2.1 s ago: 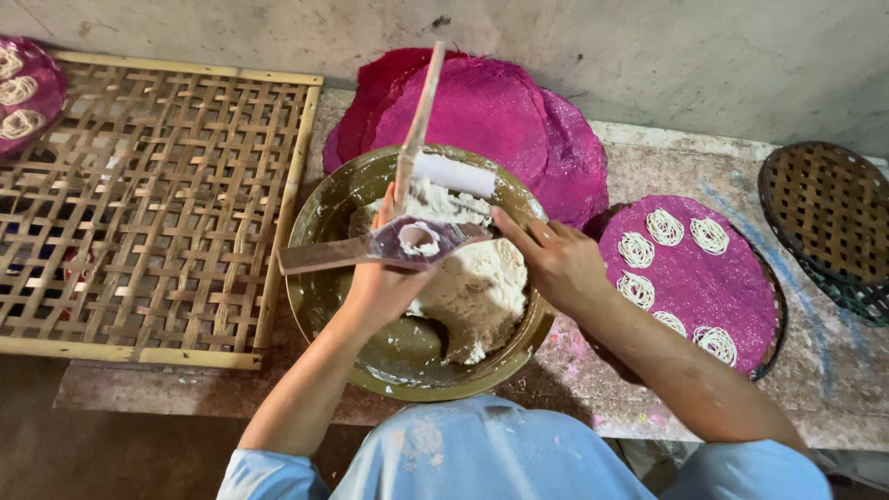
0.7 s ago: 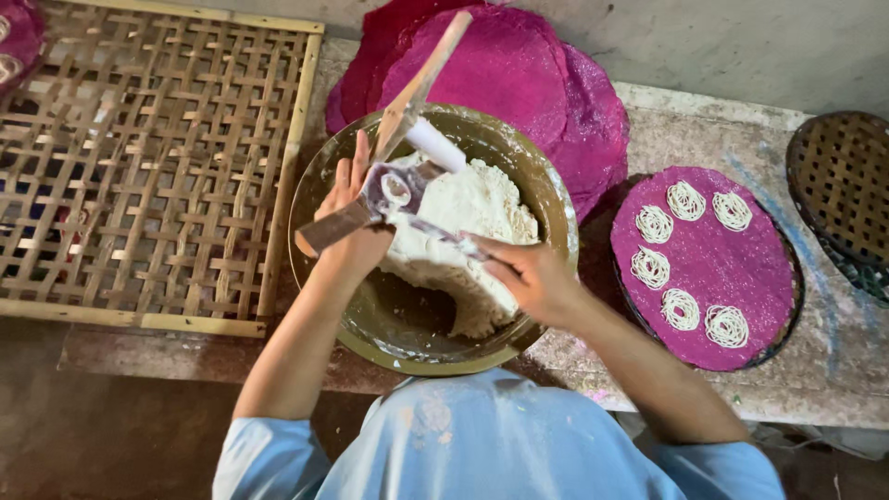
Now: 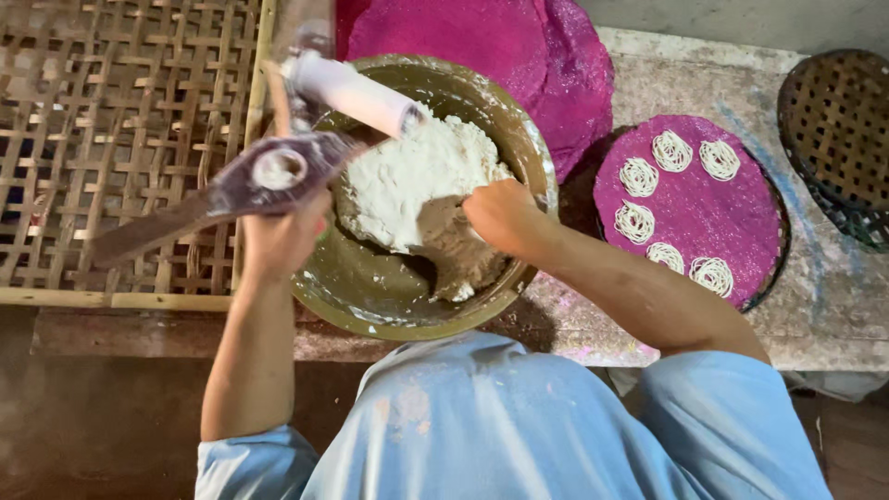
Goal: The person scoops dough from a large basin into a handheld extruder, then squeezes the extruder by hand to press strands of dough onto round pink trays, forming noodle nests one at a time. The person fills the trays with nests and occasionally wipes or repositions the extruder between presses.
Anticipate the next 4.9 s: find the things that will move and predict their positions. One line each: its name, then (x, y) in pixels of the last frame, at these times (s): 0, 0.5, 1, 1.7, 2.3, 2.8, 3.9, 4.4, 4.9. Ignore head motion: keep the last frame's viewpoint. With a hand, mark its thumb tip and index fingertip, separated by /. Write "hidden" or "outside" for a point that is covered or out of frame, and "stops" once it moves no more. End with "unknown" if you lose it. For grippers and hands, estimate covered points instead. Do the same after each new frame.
wooden hand dough extruder: (285, 156) (619, 280) (751, 278) (729, 197) (709, 177) (713, 169) (743, 170) (746, 178) (763, 167)
wooden-handled knife: (479, 203) (515, 201) stops
left hand: (328, 188)/(316, 156) (577, 321)/(592, 275) (739, 318)/(757, 281) (630, 114)/(660, 134) (599, 104)/(629, 124) (618, 104)/(655, 110) (660, 90)/(684, 118) (658, 90)/(682, 119) (687, 123)/(711, 151)
right hand: (482, 213)/(485, 215) (848, 215)/(782, 129) (833, 313)/(862, 271) (777, 210)/(772, 260) (760, 192)/(738, 218) (769, 184)/(761, 216) (794, 188)/(773, 216) (793, 190)/(775, 224) (817, 184)/(799, 208)

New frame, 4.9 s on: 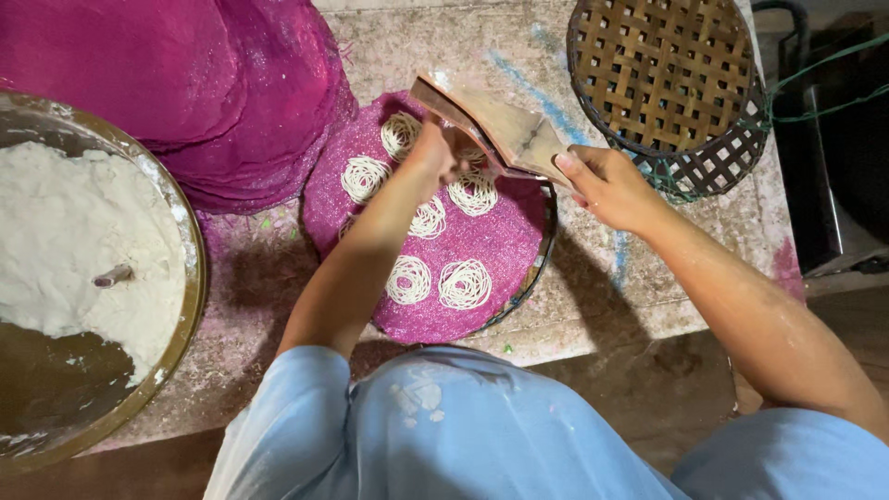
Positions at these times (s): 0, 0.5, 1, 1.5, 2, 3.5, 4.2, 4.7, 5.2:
wooden hand dough extruder: (511, 142) (531, 115) (381, 272) outside outside outside outside (19, 310) outside
wooden-handled knife: (114, 276) (114, 276) (114, 276) (114, 276) (114, 276) hidden (98, 331) (60, 311) outside
left hand: (436, 93)/(479, 120) (454, 178)/(455, 129) (392, 288)/(403, 243) (146, 467)/(196, 426) outside outside outside (40, 344)/outside outside
right hand: (561, 158)/(561, 183) (575, 160)/(561, 184) (457, 282)/(459, 173) outside (121, 306)/(48, 348) (36, 231)/(40, 208) (132, 328)/(125, 319) (112, 320)/(119, 308) (90, 344)/(26, 296)

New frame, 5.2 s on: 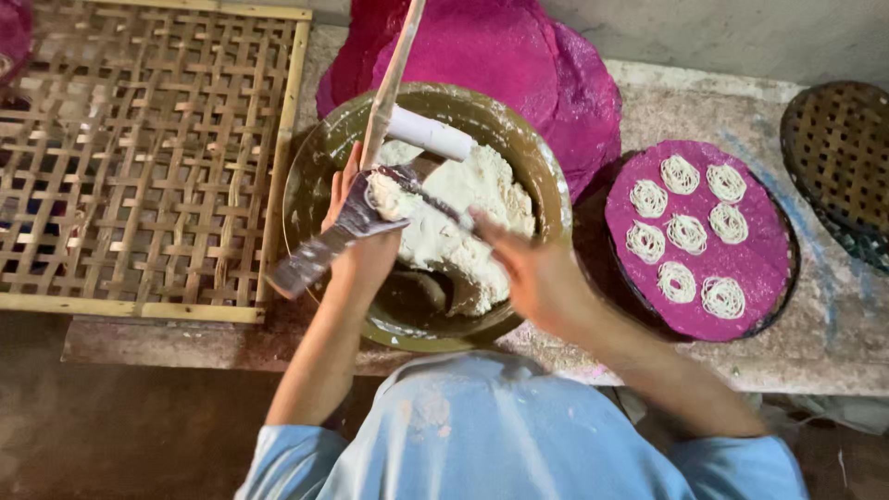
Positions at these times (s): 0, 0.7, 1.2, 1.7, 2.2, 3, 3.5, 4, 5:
wooden hand dough extruder: (378, 187) (387, 183) (406, 218) (401, 217) (361, 180) (576, 253) (747, 317) (849, 248) (793, 277)
wooden-handled knife: (456, 215) (484, 230) (488, 228) (486, 224) (469, 200) stops
left hand: (394, 205)/(374, 161) (411, 192)/(373, 131) (410, 249)/(418, 197) (410, 233)/(406, 176) (391, 204)/(362, 141) (542, 302)/(560, 278) (740, 352)/(748, 311) (640, 274)/(603, 233) (706, 182)/(738, 191)
right hand: (507, 262)/(476, 218) (519, 255)/(511, 235) (547, 239)/(509, 216) (548, 250)/(532, 221) (522, 235)/(506, 200) (701, 203)/(659, 111) (801, 357)/(822, 337) outside/(808, 304) (843, 296)/(801, 340)

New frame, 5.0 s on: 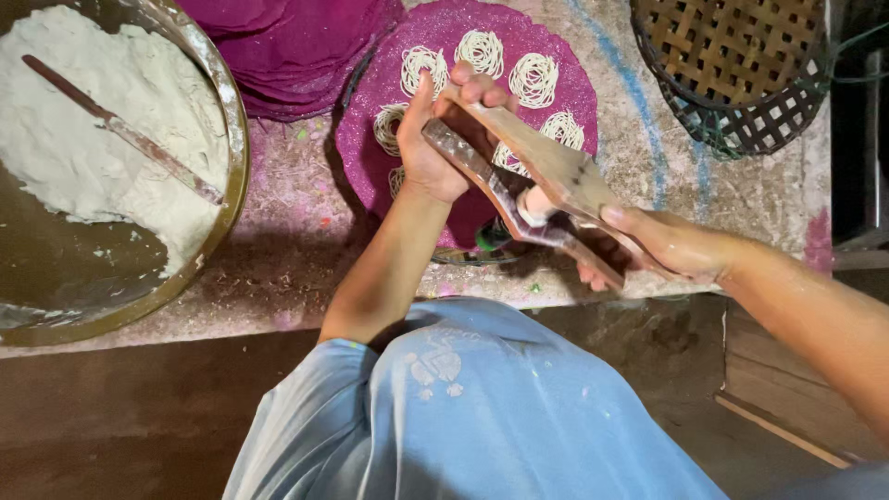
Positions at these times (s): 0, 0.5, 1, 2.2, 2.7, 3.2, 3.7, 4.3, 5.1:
wooden hand dough extruder: (545, 192) (524, 178) (522, 162) (653, 195) (699, 218) (706, 207) (701, 216) (506, 199) (435, 144)
round pink mesh sheet: (243, 11) (243, 11) (243, 11) (243, 11) outside outside (479, 120) (466, 129) (466, 129)
left hand: (416, 70)/(459, 80) (399, 83)/(427, 100) (400, 68)/(433, 82) outside outside outside (488, 212)/(517, 184) (358, 82)/(446, 71) (286, 60)/(330, 86)
right hand: (608, 208)/(579, 258) (577, 205)/(585, 249) (576, 189)/(583, 226) (686, 266)/(611, 220) (711, 292)/(644, 243) (719, 283)/(646, 234) (720, 289)/(649, 239) (576, 212)/(547, 256) (488, 168)/(505, 198)

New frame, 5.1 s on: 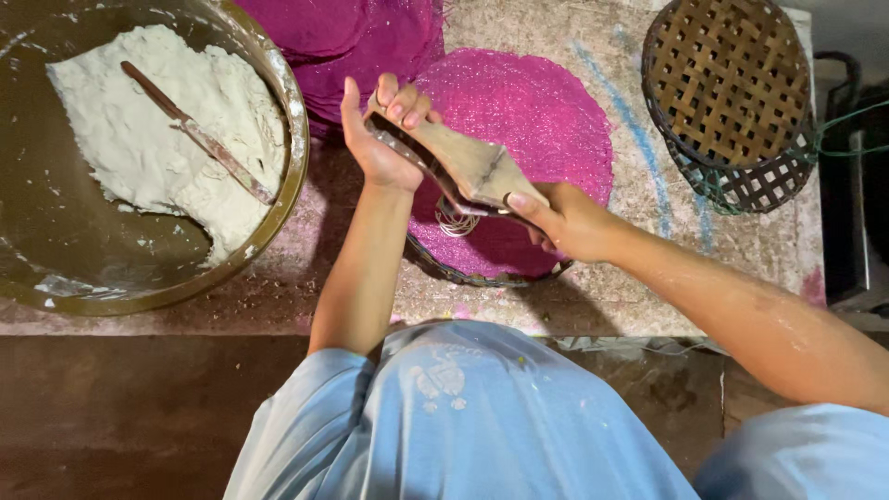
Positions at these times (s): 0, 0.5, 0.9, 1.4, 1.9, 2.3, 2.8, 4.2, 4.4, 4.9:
wooden hand dough extruder: (469, 169) (481, 159) (499, 151) (463, 130) (445, 113) (459, 106) (464, 96) (40, 225) (89, 208) outside
wooden-handled knife: (195, 131) (195, 131) (195, 131) (195, 131) (195, 131) (195, 131) (195, 131) (195, 131) (195, 131) (237, 115)
left hand: (349, 87)/(384, 111) (378, 96)/(432, 107) (427, 170)/(434, 151) (312, 44)/(359, 71) (301, 41)/(346, 69) (325, 37)/(360, 60) (398, 87)/(431, 109) (5, 248)/(51, 231) (56, 244)/(114, 236) (20, 153)/outside
right hand: (517, 194)/(527, 225) (531, 185)/(535, 208) (541, 181)/(540, 202) (512, 137)/(523, 180) (493, 121)/(501, 148) (506, 111)/(517, 137) (510, 110)/(519, 140) (203, 301)/(237, 268) (204, 146)/(168, 136) (282, 145)/(305, 141)

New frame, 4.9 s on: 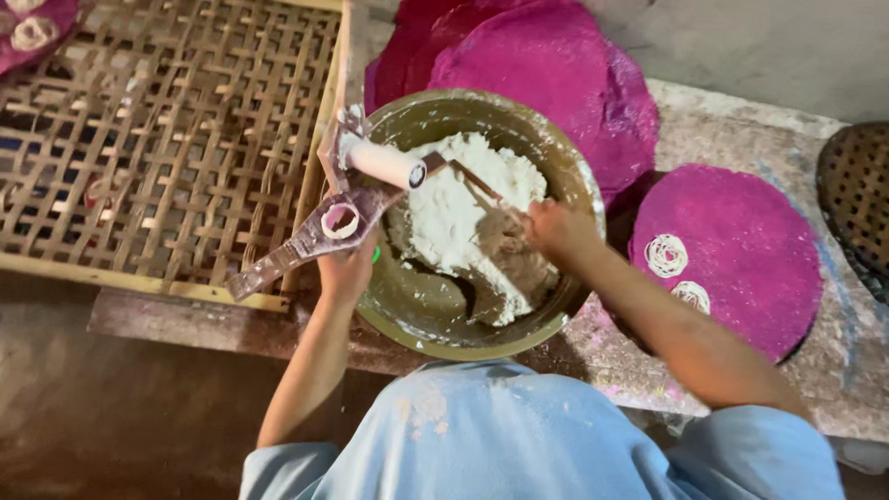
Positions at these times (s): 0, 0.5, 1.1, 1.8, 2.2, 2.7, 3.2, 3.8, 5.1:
wooden hand dough extruder: (344, 203) (336, 208) (332, 203) (423, 227) (449, 230) (438, 214) (444, 218) (416, 173) (420, 200)
wooden-handled knife: (497, 199) (494, 194) (503, 215) (519, 248) (485, 210) (550, 202) (529, 212) (512, 221) (543, 223)
left hand: (374, 220)/(364, 204) (369, 224)/(354, 205) (366, 221)/(350, 203) (434, 238)/(420, 186) (455, 254)/(452, 221) (426, 207)/(423, 161) (437, 224)/(447, 200) (434, 199)/(411, 140) (438, 214)/(436, 158)
right hand: (525, 225)/(536, 222) (525, 221)/(531, 212) (418, 215)/(420, 211) (541, 240)/(519, 249) (512, 224)/(507, 212) (568, 210)/(559, 193) (516, 252)/(496, 233) (518, 253)/(507, 220) (582, 255)/(557, 229)

